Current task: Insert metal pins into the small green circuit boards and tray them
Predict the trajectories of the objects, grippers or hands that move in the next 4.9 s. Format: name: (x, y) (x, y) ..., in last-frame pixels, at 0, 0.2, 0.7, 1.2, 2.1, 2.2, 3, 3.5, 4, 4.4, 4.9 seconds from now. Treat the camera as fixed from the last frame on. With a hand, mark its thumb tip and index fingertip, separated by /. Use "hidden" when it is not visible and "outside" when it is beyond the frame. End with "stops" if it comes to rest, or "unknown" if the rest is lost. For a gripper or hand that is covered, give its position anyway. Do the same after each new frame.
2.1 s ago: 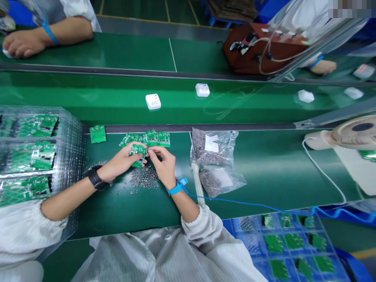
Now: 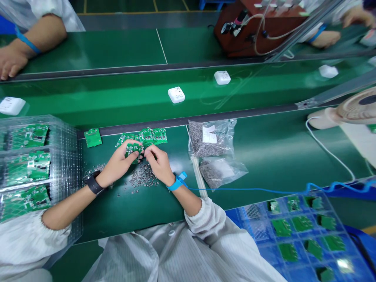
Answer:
small green circuit board: (135, 150) (135, 151) (138, 151) (140, 153) (142, 153) (143, 154) (125, 141) (128, 142) (125, 144) (131, 146) (137, 147)
left hand: (139, 150)/(141, 144) (138, 151)/(142, 144) (138, 153)/(145, 145) (142, 156)/(149, 149) (139, 155)/(148, 147) (139, 156)/(147, 149) (125, 143)/(131, 140) (127, 145)/(131, 145) (128, 145)/(130, 143) (135, 148)/(139, 149) (140, 154)/(141, 151)
right hand: (145, 150)/(146, 157) (143, 151)/(143, 155) (145, 150)/(146, 156) (148, 152)/(151, 154) (145, 152)/(148, 153) (145, 153)/(148, 156) (119, 175)/(120, 172) (122, 178)/(120, 181) (130, 157)/(129, 156) (140, 147)/(144, 145) (144, 143)/(149, 147)

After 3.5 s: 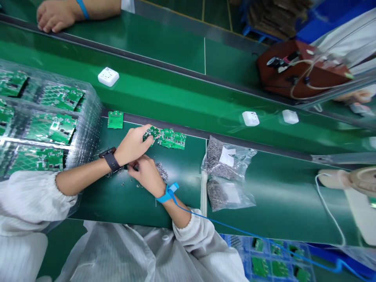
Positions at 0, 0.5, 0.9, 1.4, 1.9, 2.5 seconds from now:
small green circuit board: (152, 134) (149, 135) (154, 139) (159, 142) (150, 136) (156, 141)
left hand: (150, 136)/(153, 138) (152, 136)/(155, 135) (158, 142)/(160, 144) (161, 149)/(161, 147) (160, 142)/(155, 135) (162, 145)/(165, 140)
right hand: (131, 166)/(130, 169) (151, 149)/(149, 148) (162, 143)/(166, 142) (167, 140)/(170, 146) (160, 143)/(164, 145) (164, 143)/(170, 147)

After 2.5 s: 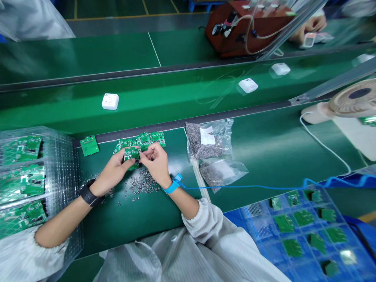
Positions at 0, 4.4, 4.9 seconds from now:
small green circuit board: (89, 146) (118, 150) (117, 152)
left hand: (137, 156)/(141, 149) (113, 159)/(123, 149) (118, 162)/(127, 141)

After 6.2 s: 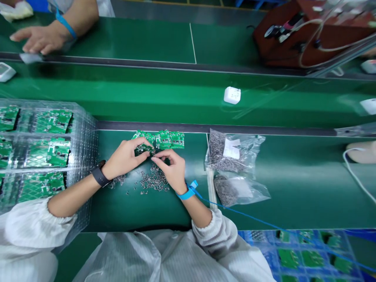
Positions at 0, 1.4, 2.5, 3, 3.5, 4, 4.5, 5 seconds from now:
small green circuit board: (145, 150) (146, 155) (136, 141) (144, 145) (148, 147) (150, 149) (148, 151) (146, 148)
left hand: (149, 152)/(150, 150) (151, 157)/(155, 157) (148, 141)/(145, 140) (147, 147)/(154, 140) (151, 151)/(158, 144) (151, 154)/(158, 145) (152, 154)/(159, 148) (151, 157)/(151, 137)
right hand: (153, 157)/(155, 157) (151, 157)/(155, 157) (131, 169)/(130, 171) (152, 149)/(154, 147) (156, 147)/(164, 147) (156, 148)/(163, 150) (156, 149)/(161, 152) (152, 148)/(152, 147)

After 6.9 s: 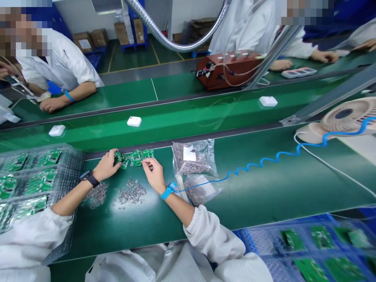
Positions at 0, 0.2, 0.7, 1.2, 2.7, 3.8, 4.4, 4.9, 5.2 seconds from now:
bunch of small green circuit boards: (130, 159) (132, 158) (131, 158) (119, 158) (135, 153) (136, 152) (135, 156) (133, 157) (125, 162)
left hand: (121, 161)/(117, 150) (125, 163)/(121, 151) (129, 161)/(121, 150) (121, 163)/(117, 152) (139, 158)/(133, 147) (139, 157)/(134, 147) (142, 159)/(142, 153) (143, 160)/(140, 153) (135, 163)/(134, 159)
right hand: (144, 162)/(141, 163) (144, 162)/(141, 164) (144, 162)/(140, 163) (143, 163)/(140, 164) (139, 169)/(134, 166) (145, 168)/(141, 156) (141, 165)/(145, 151) (143, 161)/(143, 151) (141, 165)/(137, 157)

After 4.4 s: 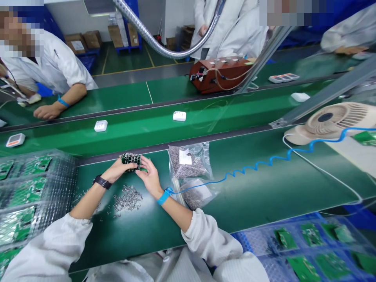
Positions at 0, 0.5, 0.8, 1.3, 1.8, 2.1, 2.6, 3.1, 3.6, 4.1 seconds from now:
bunch of small green circuit boards: (131, 161) (129, 163) (121, 168) (117, 168) (126, 163) (125, 165) (110, 181) (109, 184) stops
small green circuit board: (146, 159) (146, 159) (146, 159) (142, 165) (135, 162) hidden hidden hidden hidden hidden
left hand: (138, 164)/(138, 158) (139, 165)/(136, 158) (131, 169)/(129, 164) (126, 167)/(123, 162) (133, 165)/(126, 155) (132, 169)/(127, 157) (122, 182)/(116, 170) (122, 184)/(114, 172) (121, 185)/(116, 174) (120, 186)/(113, 174)
right hand: (137, 170)/(141, 156) (139, 167)/(139, 156) (137, 171)/(133, 162) (145, 171)/(142, 156) (132, 177)/(137, 153) (129, 180)/(133, 155) (121, 190)/(120, 170) (119, 191)/(119, 174) (121, 185)/(124, 174) (123, 187)/(121, 183)

